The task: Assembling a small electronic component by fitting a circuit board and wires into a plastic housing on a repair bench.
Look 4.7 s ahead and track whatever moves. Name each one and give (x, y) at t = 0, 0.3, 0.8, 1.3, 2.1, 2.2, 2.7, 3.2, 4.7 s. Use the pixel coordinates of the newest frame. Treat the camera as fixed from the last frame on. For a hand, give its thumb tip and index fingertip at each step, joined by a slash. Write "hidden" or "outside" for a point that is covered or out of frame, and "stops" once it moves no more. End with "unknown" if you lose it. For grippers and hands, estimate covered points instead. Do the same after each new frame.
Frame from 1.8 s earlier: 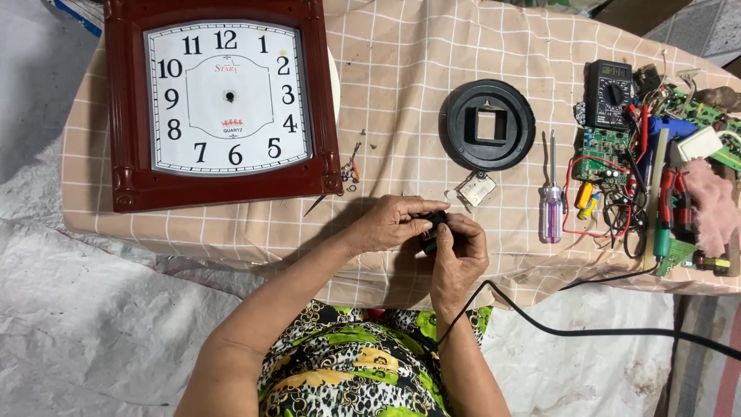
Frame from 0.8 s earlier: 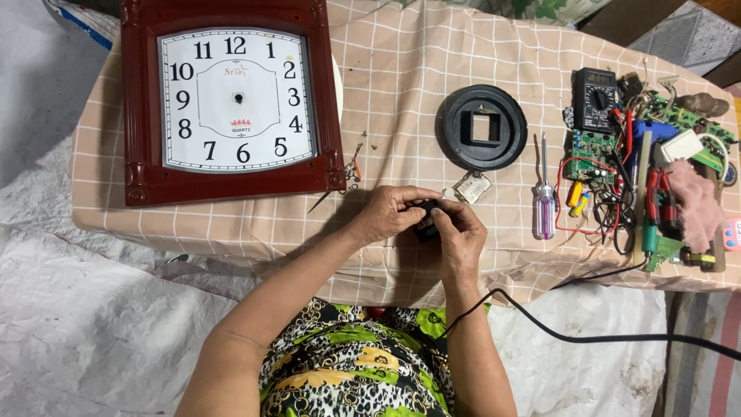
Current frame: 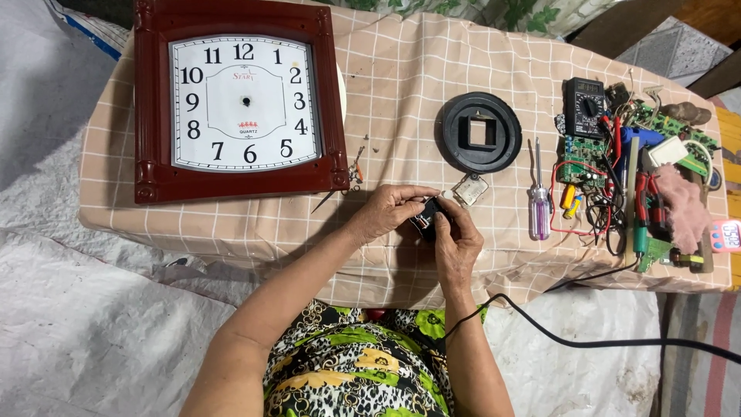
left hand: (426, 204)/(440, 185) (427, 203)/(440, 186) (429, 207)/(437, 186) (429, 205)/(438, 190) (436, 220)/(439, 190) (434, 215)/(439, 189) (433, 217)/(441, 191) (433, 221)/(442, 188) (425, 233)/(436, 191)
right hand: (436, 212)/(441, 199) (437, 211)/(441, 199) (428, 214)/(440, 199) (432, 212)/(439, 201) (451, 206)/(462, 201) (449, 212)/(464, 196) (446, 214)/(456, 199) (446, 217)/(445, 202) (439, 218)/(435, 205)

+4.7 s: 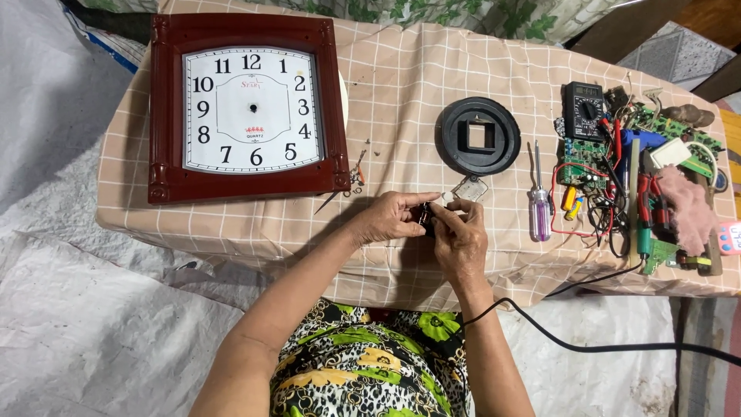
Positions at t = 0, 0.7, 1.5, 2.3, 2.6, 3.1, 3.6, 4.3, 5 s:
left hand: (425, 232)/(436, 191) (427, 217)/(440, 190) (427, 211)/(438, 193) (422, 206)/(431, 187) (421, 208)/(430, 190) (420, 206)/(430, 190) (425, 203)/(432, 178) (423, 199)/(426, 190) (423, 194)/(428, 188)
right hand: (439, 218)/(434, 204) (431, 213)/(436, 206) (430, 211)/(436, 207) (444, 212)/(452, 196) (446, 208)/(449, 199) (439, 204)/(444, 197) (433, 204)/(443, 196) (433, 206)/(444, 192) (434, 209)/(442, 199)

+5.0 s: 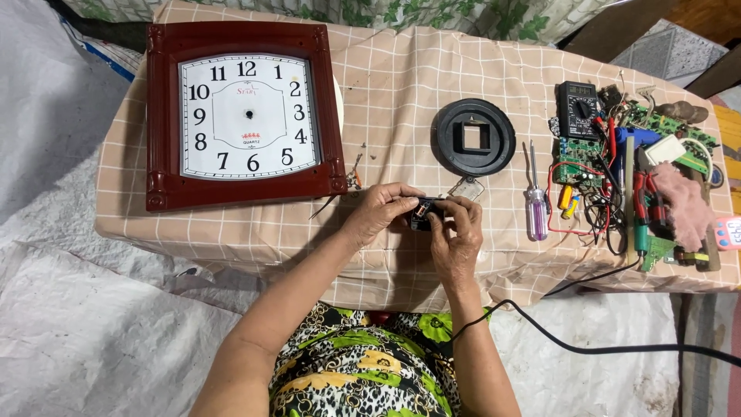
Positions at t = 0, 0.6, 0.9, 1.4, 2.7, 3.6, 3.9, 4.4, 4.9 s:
black plastic clock movement housing: (425, 214) (422, 204) (419, 199) (421, 201) (420, 203) (412, 193) stops
small circuit board with copper coil: (423, 210) (454, 208) (441, 215) hidden hidden (437, 210) (440, 206) stops
left hand: (419, 197)/(424, 190) (412, 188)/(415, 181) (410, 185)/(412, 179) (414, 192)/(417, 184) (411, 190)/(414, 183) (403, 183)/(408, 176) stops
right hand: (430, 211)/(437, 201) (464, 210)/(469, 205) (450, 217)/(452, 209) (419, 211)/(427, 202) (435, 212)/(441, 204) (443, 208)/(447, 198) (441, 209)/(444, 198) (438, 208)/(445, 200) (444, 215)/(449, 196)

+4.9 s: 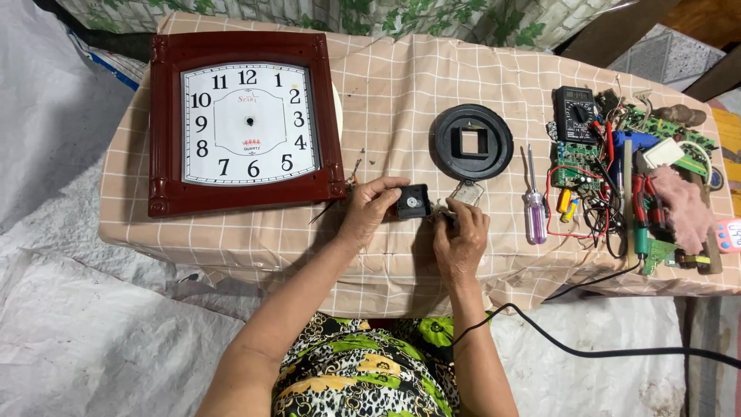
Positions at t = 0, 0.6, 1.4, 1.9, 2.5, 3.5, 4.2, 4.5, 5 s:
black plastic clock movement housing: (411, 202) (409, 201) (411, 208) (418, 219) stops
small circuit board with copper coil: (442, 213) (437, 219) (441, 221) (419, 214) stops
left hand: (405, 191)/(411, 179) (404, 190)/(412, 181) (405, 196)/(415, 186) (412, 204)/(424, 197) (418, 211)/(426, 198) stops
right hand: (442, 219)/(447, 201) (436, 227)/(444, 213) (441, 229)/(448, 215) (425, 221)/(430, 207) (422, 220)/(421, 206) (428, 214)/(428, 203) (430, 211)/(431, 214) (428, 215)/(431, 216) (436, 214)/(434, 207)

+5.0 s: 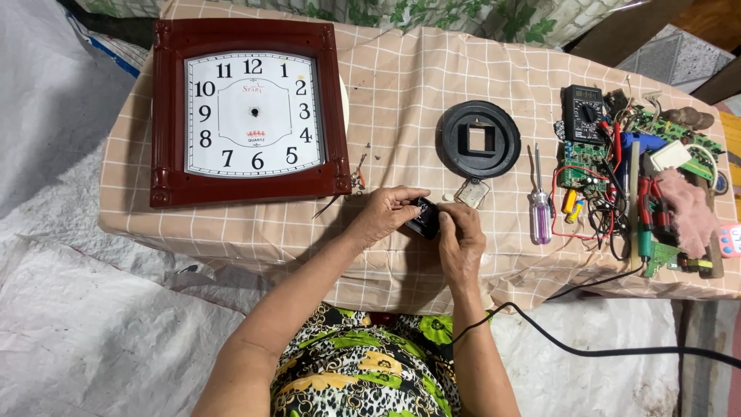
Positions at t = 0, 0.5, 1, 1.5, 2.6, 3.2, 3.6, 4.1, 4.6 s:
right hand: (442, 211)/(440, 204) (435, 213)/(439, 205) (427, 217)/(432, 206) (432, 214)/(440, 204) (429, 215)/(432, 202) (429, 217)/(432, 202) (431, 216)/(434, 203) (438, 209)/(438, 202) (439, 209)/(439, 202)

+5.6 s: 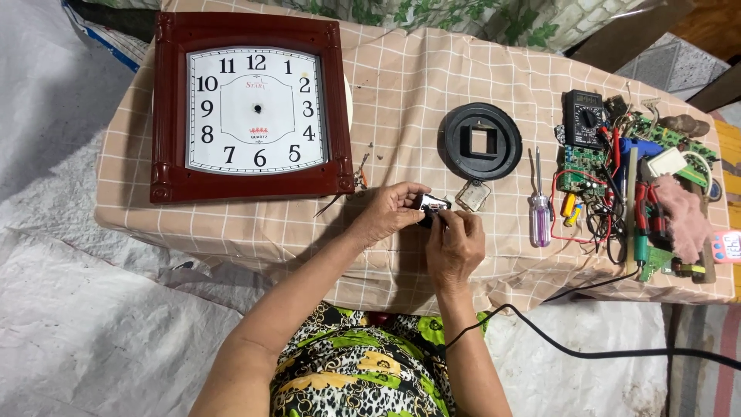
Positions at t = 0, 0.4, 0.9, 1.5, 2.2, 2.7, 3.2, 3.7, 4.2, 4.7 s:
right hand: (436, 214)/(440, 213) (438, 216)/(439, 207) (449, 219)/(438, 203) (448, 214)/(435, 213) (452, 223)/(446, 216) (446, 224)/(444, 216) (444, 226)/(448, 217) (442, 222)/(443, 216) (448, 220)/(451, 212) (440, 223)/(442, 216)

